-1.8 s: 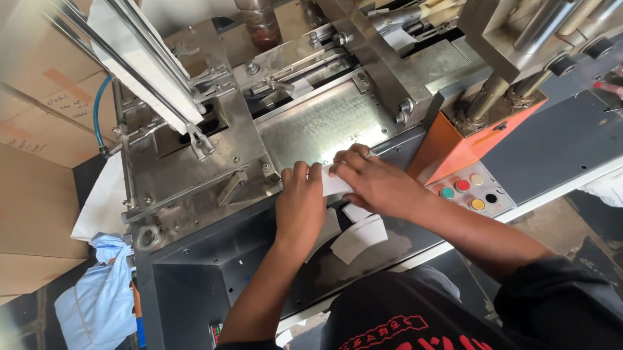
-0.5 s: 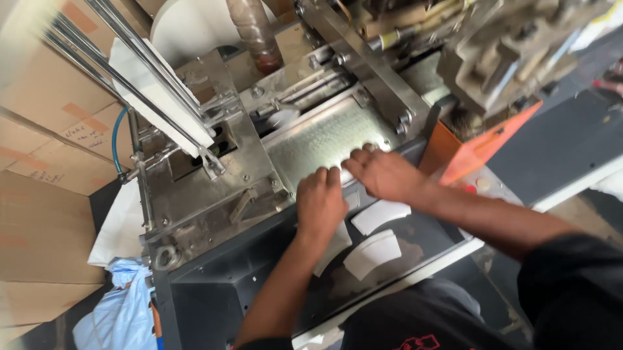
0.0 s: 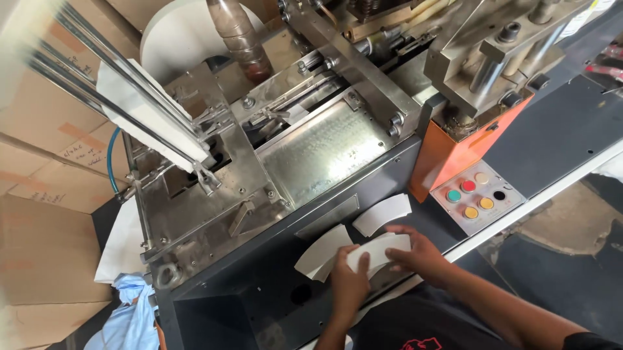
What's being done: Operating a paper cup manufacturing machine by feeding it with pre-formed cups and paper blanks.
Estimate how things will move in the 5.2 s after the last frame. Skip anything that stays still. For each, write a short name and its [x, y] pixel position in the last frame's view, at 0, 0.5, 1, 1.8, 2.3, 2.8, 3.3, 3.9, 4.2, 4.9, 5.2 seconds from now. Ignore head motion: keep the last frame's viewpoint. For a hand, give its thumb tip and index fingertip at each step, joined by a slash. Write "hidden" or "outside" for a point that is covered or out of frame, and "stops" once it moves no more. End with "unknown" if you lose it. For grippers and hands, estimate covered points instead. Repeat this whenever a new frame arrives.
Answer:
stack of white paper cup blanks: [379, 252] [370, 251] [371, 282] [329, 249] [338, 188] [338, 177] [378, 242] [335, 241] [316, 238] [330, 191] [336, 179]
left hand: [366, 253]/[357, 247] [370, 272]/[364, 258] [365, 299]/[359, 276] [327, 259]/[314, 232] [338, 205]/[315, 172] [329, 193]/[320, 166] [362, 246]/[361, 237] [319, 248]/[312, 236] [310, 257]/[300, 232] [324, 207]/[306, 175] [337, 200]/[318, 170]
right hand: [385, 256]/[380, 227] [374, 250]/[375, 224] [388, 285]/[382, 282] [335, 245]/[322, 234] [368, 184]/[332, 163] [352, 181]/[335, 157] [393, 254]/[386, 210] [355, 240]/[355, 208] [325, 250]/[313, 244] [358, 187]/[326, 165] [354, 194]/[334, 166]

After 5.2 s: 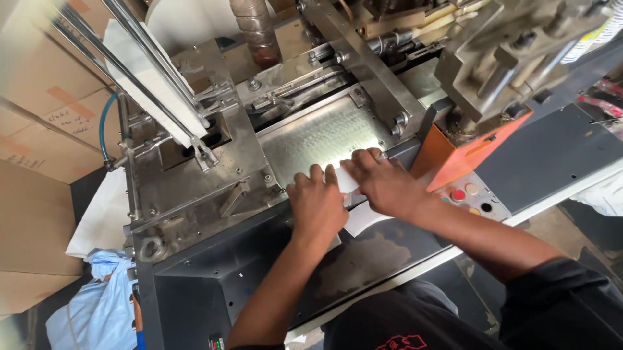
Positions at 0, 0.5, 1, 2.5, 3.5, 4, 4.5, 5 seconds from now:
stack of white paper cup blanks: [346, 179] [345, 202] [367, 236] [341, 190] [372, 252] [354, 264] [342, 287] [306, 250]
left hand: [344, 199]/[329, 168] [351, 213]/[342, 185] [365, 248]/[353, 237] [337, 210]/[327, 174] [357, 255]/[348, 246] [345, 272]/[342, 270] [337, 310]/[329, 286] [300, 266]/[295, 256]
right hand: [361, 197]/[345, 166] [375, 207]/[355, 183] [375, 238]/[374, 219] [361, 191]/[335, 164] [379, 255]/[382, 223] [367, 252]/[364, 228] [361, 300]/[344, 284] [327, 259]/[320, 246]

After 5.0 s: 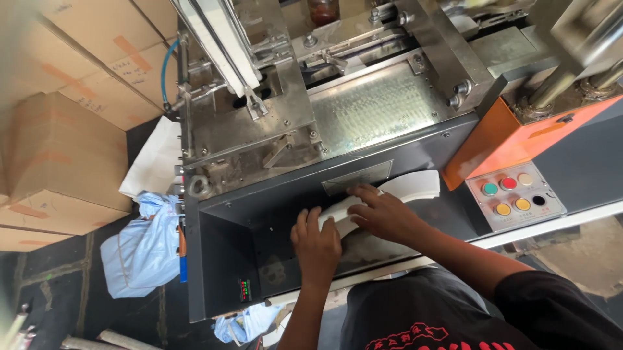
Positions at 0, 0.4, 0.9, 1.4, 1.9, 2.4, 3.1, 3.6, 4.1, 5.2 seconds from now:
stack of white paper cup blanks: [340, 214] [345, 221] [345, 225] [388, 157] [387, 138] [395, 216] [402, 182] [407, 194] [413, 214] [406, 208]
left hand: [332, 228]/[328, 218] [339, 240]/[329, 209] [338, 241]/[336, 212] [377, 171]/[373, 134] [370, 156]/[374, 132] [383, 211]/[379, 209] [403, 212]/[375, 199] [386, 202]/[380, 201] [414, 242]/[394, 192] [423, 233]/[385, 184]
right hand: [358, 226]/[353, 212] [362, 231]/[353, 219] [354, 227]/[349, 223] [413, 168]/[389, 136] [406, 149]/[389, 123] [406, 215]/[410, 191] [423, 179]/[456, 166] [415, 188]/[428, 173] [429, 238]/[423, 203] [411, 236]/[404, 178]

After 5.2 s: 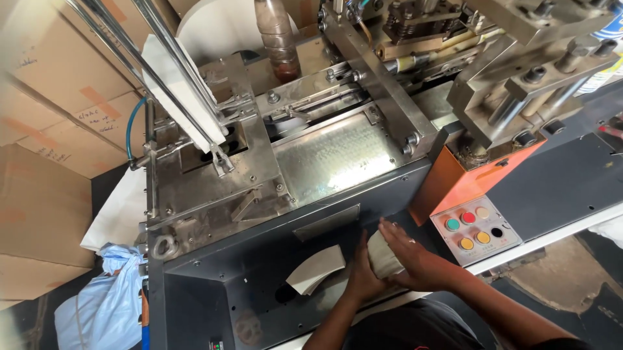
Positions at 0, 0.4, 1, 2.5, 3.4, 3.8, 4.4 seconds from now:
stack of white paper cup blanks: [384, 256] [385, 259] [380, 259] [389, 259] [389, 278] [385, 257] [392, 261]
left hand: [402, 280]/[362, 231] [400, 286]/[369, 241] [398, 282]/[366, 236] [401, 280]/[378, 230] [387, 302]/[367, 248] [396, 282]/[359, 231] [388, 289]/[369, 235]
right hand: [390, 285]/[379, 226] [406, 253]/[432, 198] [397, 246]/[418, 196] [395, 284]/[384, 235] [400, 300]/[386, 251] [392, 278]/[375, 237] [404, 281]/[405, 231]

